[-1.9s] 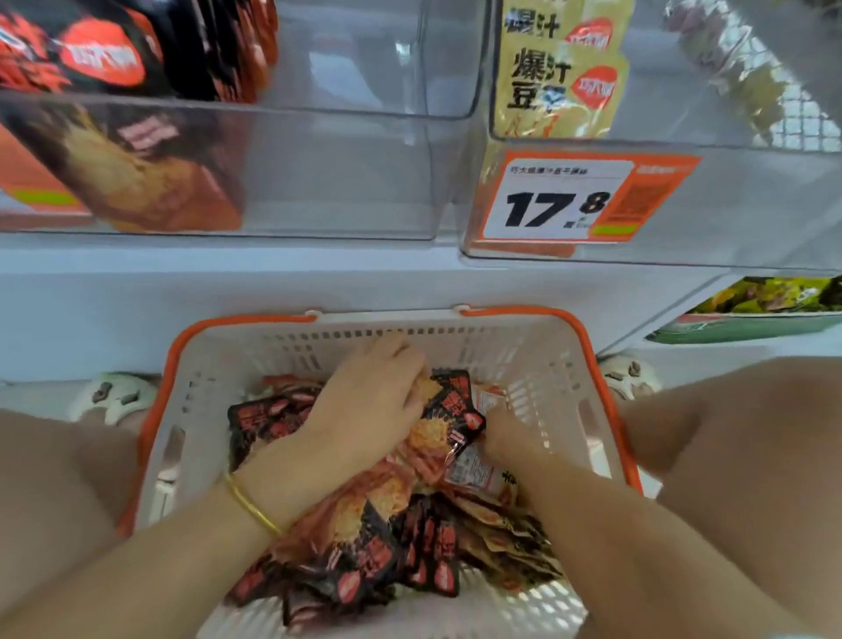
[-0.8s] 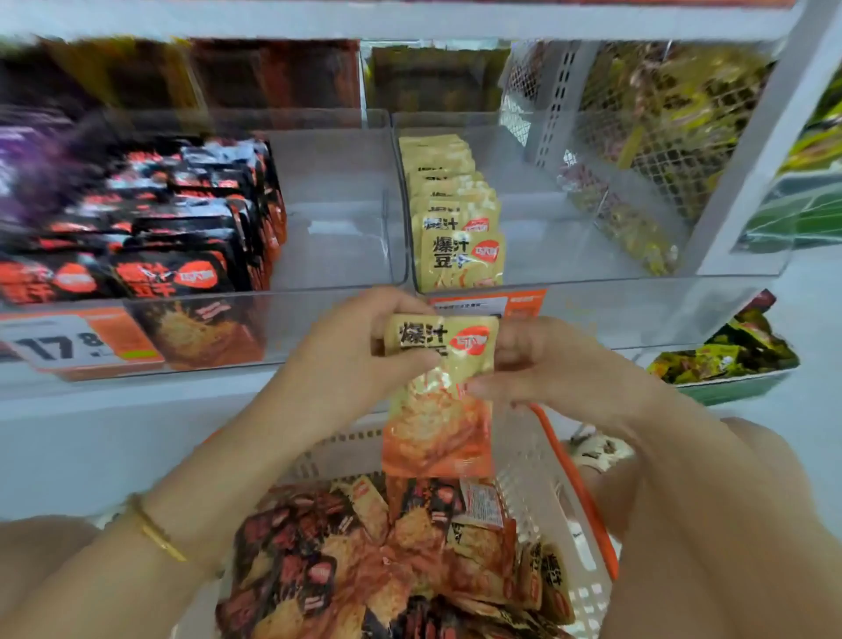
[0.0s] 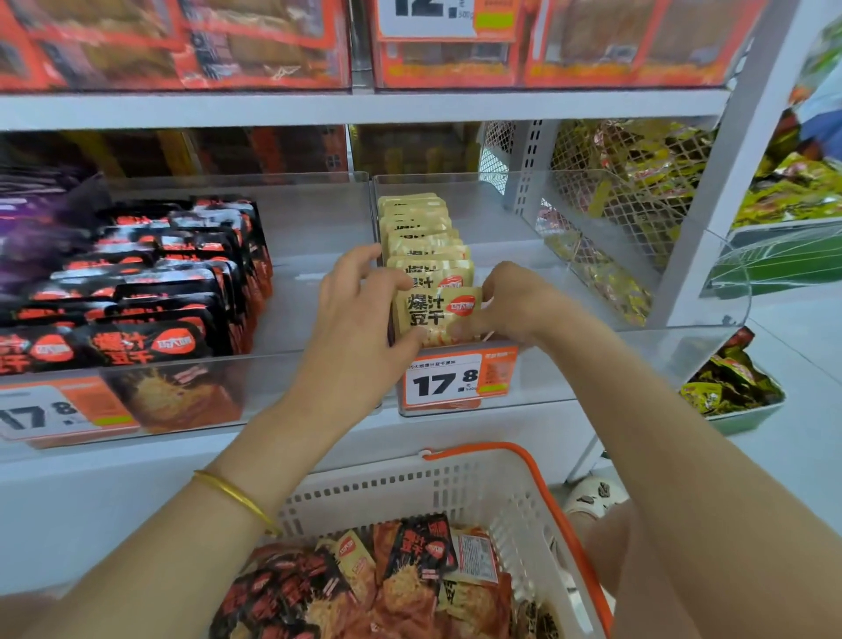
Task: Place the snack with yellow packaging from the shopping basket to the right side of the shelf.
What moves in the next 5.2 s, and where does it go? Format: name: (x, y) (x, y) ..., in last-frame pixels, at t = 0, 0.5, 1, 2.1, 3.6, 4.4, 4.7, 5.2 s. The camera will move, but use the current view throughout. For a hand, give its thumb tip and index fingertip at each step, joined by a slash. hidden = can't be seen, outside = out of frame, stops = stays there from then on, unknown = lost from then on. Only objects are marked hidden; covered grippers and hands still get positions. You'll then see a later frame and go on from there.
yellow dried tofu snack packet: (438, 320) (441, 312) (430, 302) stops
yellow dried tofu snack packet: hidden hidden hidden (428, 525) (445, 321) (442, 311) stops
yellow dried tofu snack packet: hidden hidden hidden hidden hidden (470, 579) (486, 596) (417, 496)
left hand: (419, 326)/(411, 277) (415, 329)/(406, 284) (407, 523)/(421, 506) (404, 513)/(395, 499) (398, 322)/(399, 301) (385, 512)/(396, 509) (400, 521)/(407, 505) (410, 464)/(399, 452)
right hand: (442, 329)/(474, 306) (444, 333)/(471, 295) (442, 506)/(449, 504) (440, 525)/(424, 505) (480, 313)/(508, 288) (475, 597)/(484, 558) (464, 575)/(495, 542) (426, 466)/(420, 443)

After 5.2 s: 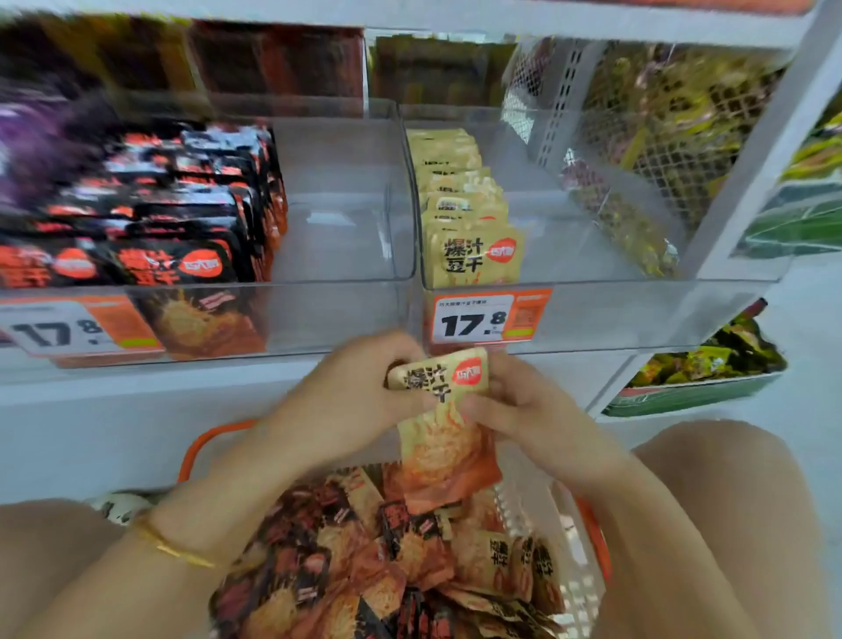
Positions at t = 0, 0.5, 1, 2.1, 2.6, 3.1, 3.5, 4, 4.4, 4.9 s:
yellow dried tofu snack packet: (443, 428) (505, 226) (487, 273) (484, 277) (484, 277) (484, 277) hidden hidden hidden hidden
yellow dried tofu snack packet: (484, 559) (484, 559) (484, 559) (488, 539) (452, 439) (539, 170) (510, 239) (481, 268) stops
left hand: (437, 398)/(428, 385) (486, 190)/(488, 183) (451, 264)/(449, 245) (414, 461)/(426, 445) (432, 434)/(428, 430) (488, 172)/(496, 136) (487, 209)/(489, 194) (449, 259)/(448, 257) (440, 258)/(443, 243) (397, 461)/(406, 459)
right hand: (452, 401)/(445, 380) (524, 217)/(540, 186) (514, 255)/(513, 245) (473, 509)/(470, 489) (491, 399)/(485, 400) (552, 184)/(582, 132) (518, 235)/(521, 195) (510, 243)/(518, 264) (531, 256)/(549, 207) (459, 506)/(461, 506)

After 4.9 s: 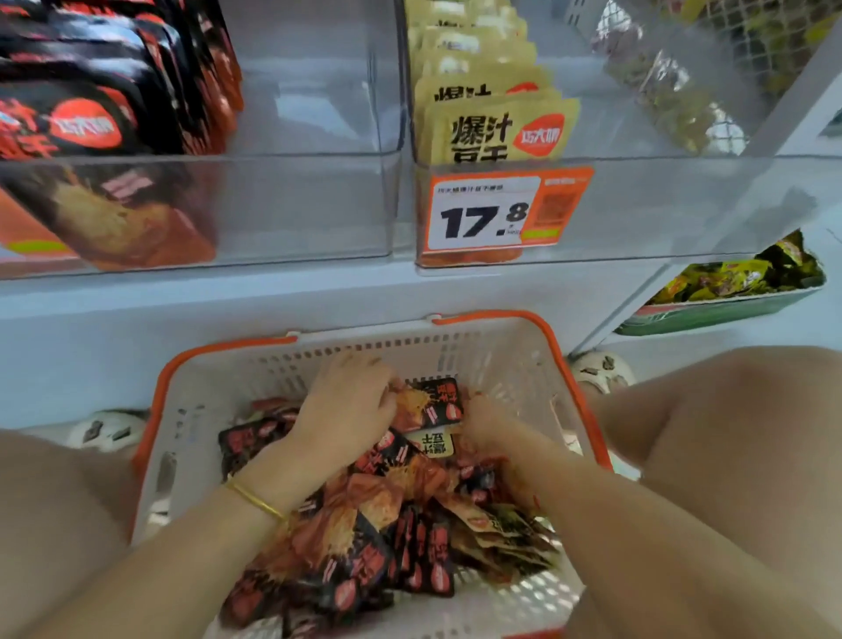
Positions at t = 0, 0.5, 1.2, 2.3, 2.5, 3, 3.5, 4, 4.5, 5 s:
yellow dried tofu snack packet: (435, 444) (456, 431) (540, 171) (515, 14) outside stops
black dried tofu snack packet: (426, 403) (426, 403) (426, 403) (426, 403) (426, 403) (426, 403) (407, 409) (245, 319) outside (269, 10)
left hand: (390, 387)/(400, 384) (413, 412)/(414, 381) (479, 80)/(483, 36) outside (407, 142)/(432, 125) (380, 375)/(386, 372) (370, 408)/(381, 370) (261, 320)/(234, 278) outside/(122, 27) (103, 35)/(131, 99)
right hand: (457, 427)/(459, 427) (444, 411)/(443, 418) (518, 238)/(512, 196) (541, 41)/(562, 46) (595, 33)/(628, 53) (449, 424)/(435, 398) (424, 387)/(426, 408) (270, 304)/(293, 328) outside (274, 38)/(290, 53)

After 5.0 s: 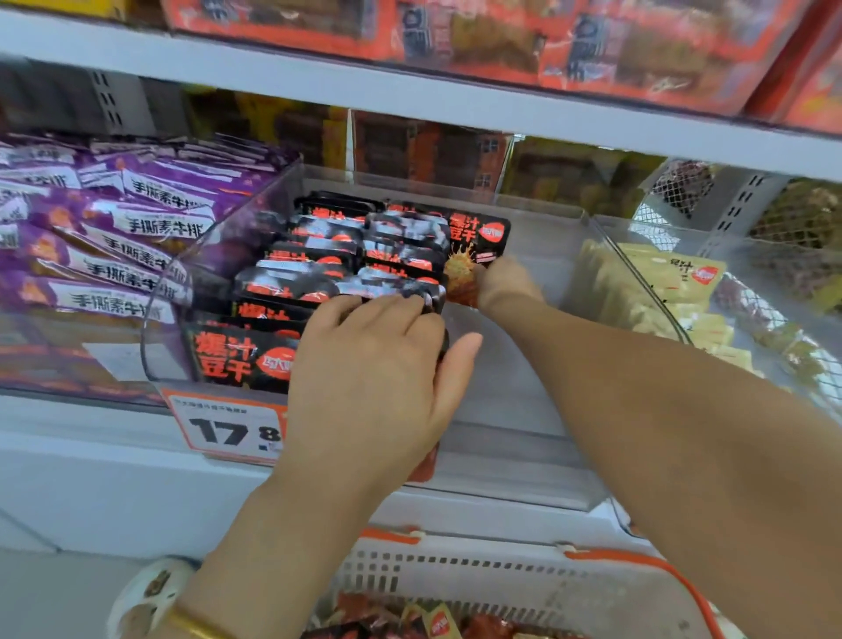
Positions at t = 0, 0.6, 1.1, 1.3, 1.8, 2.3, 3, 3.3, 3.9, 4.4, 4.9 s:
black dried tofu snack packet: outside outside outside outside outside (479, 275) (477, 261) (484, 282) (484, 282) (484, 282) hidden
black dried tofu snack packet: hidden hidden hidden hidden hidden hidden hidden hidden outside outside (571, 313)
left hand: (457, 329)/(421, 347) (509, 586)/(505, 545) (493, 632)/(483, 619) (478, 637)/(466, 612) (566, 564)/(566, 543) (454, 316)/(429, 322) (470, 315)/(439, 320) (517, 563)/(503, 537) outside outside/(489, 635) (454, 298)/(441, 268)
right hand: (473, 274)/(477, 282) (551, 548)/(558, 543) outside outside outside/(585, 615) (469, 283)/(488, 283) (480, 259)/(500, 265) (582, 500)/(590, 505) outside outside/(537, 600) (554, 345)/(565, 322)

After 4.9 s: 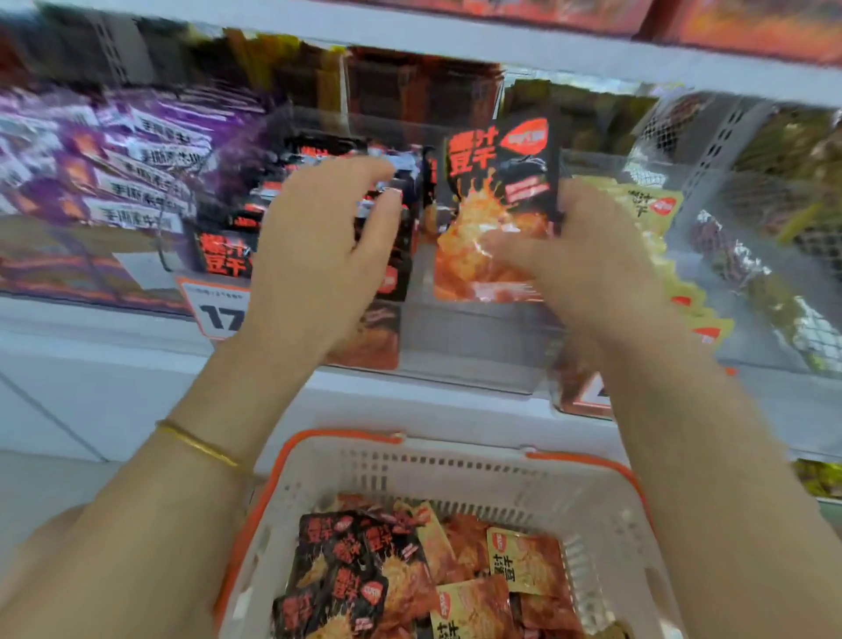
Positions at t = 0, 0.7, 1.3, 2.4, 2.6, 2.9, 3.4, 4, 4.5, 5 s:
black dried tofu snack packet: (495, 211) (462, 201) (454, 206) (454, 206) (454, 206) (454, 206) hidden hidden hidden hidden
black dried tofu snack packet: hidden hidden hidden (425, 577) (451, 514) (491, 411) (463, 208) (453, 205) (457, 235) (457, 235)
black dried tofu snack packet: hidden hidden hidden hidden hidden (403, 519) (403, 519) (403, 519) (403, 519) (424, 514)
left hand: (390, 190)/(389, 175) (388, 213)/(384, 245) (431, 387)/(435, 375) (404, 508)/(399, 480) (423, 473)/(418, 459) (447, 331)/(450, 306) (406, 238)/(400, 246) (408, 227)/(400, 225) (416, 460)/(412, 453) (409, 478)/(403, 492)
right hand: (477, 234)/(489, 216) (448, 221)/(480, 210) (461, 362)/(465, 327) (442, 557)/(452, 554) (474, 502)/(477, 493) (478, 444)/(476, 386) (466, 209)/(487, 195) (451, 216)/(477, 208) (449, 507)/(449, 510) (430, 525)/(430, 511)

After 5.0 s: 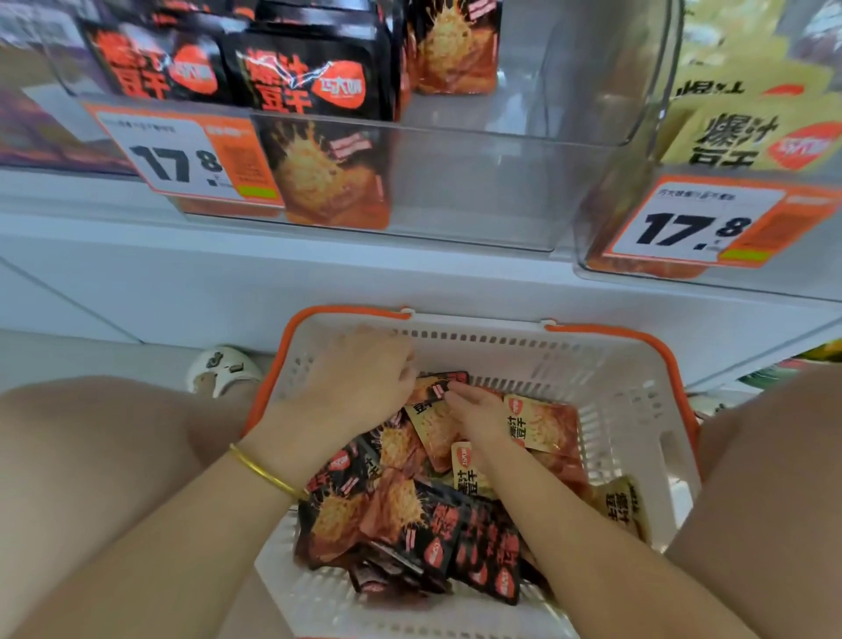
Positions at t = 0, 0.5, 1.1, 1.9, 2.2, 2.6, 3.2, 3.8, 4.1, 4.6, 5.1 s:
black dried tofu snack packet: (438, 387) (443, 370) outside (463, 17) (453, 19) stops
yellow dried tofu snack packet: (435, 430) (435, 430) (435, 430) (435, 430) (435, 430) (435, 430) (427, 433) (773, 264) outside outside outside
left hand: (413, 351)/(409, 365) (440, 364)/(430, 353) outside outside/(356, 24) outside (394, 326)/(390, 322) (408, 354)/(399, 351) (677, 144)/(725, 70) outside outside/(746, 20) outside
right hand: (444, 397)/(445, 385) (488, 364)/(492, 351) outside (440, 52)/(487, 40) outside (436, 389)/(436, 386) (435, 429)/(437, 421) (704, 301)/(687, 223) outside (726, 31)/(754, 22) outside

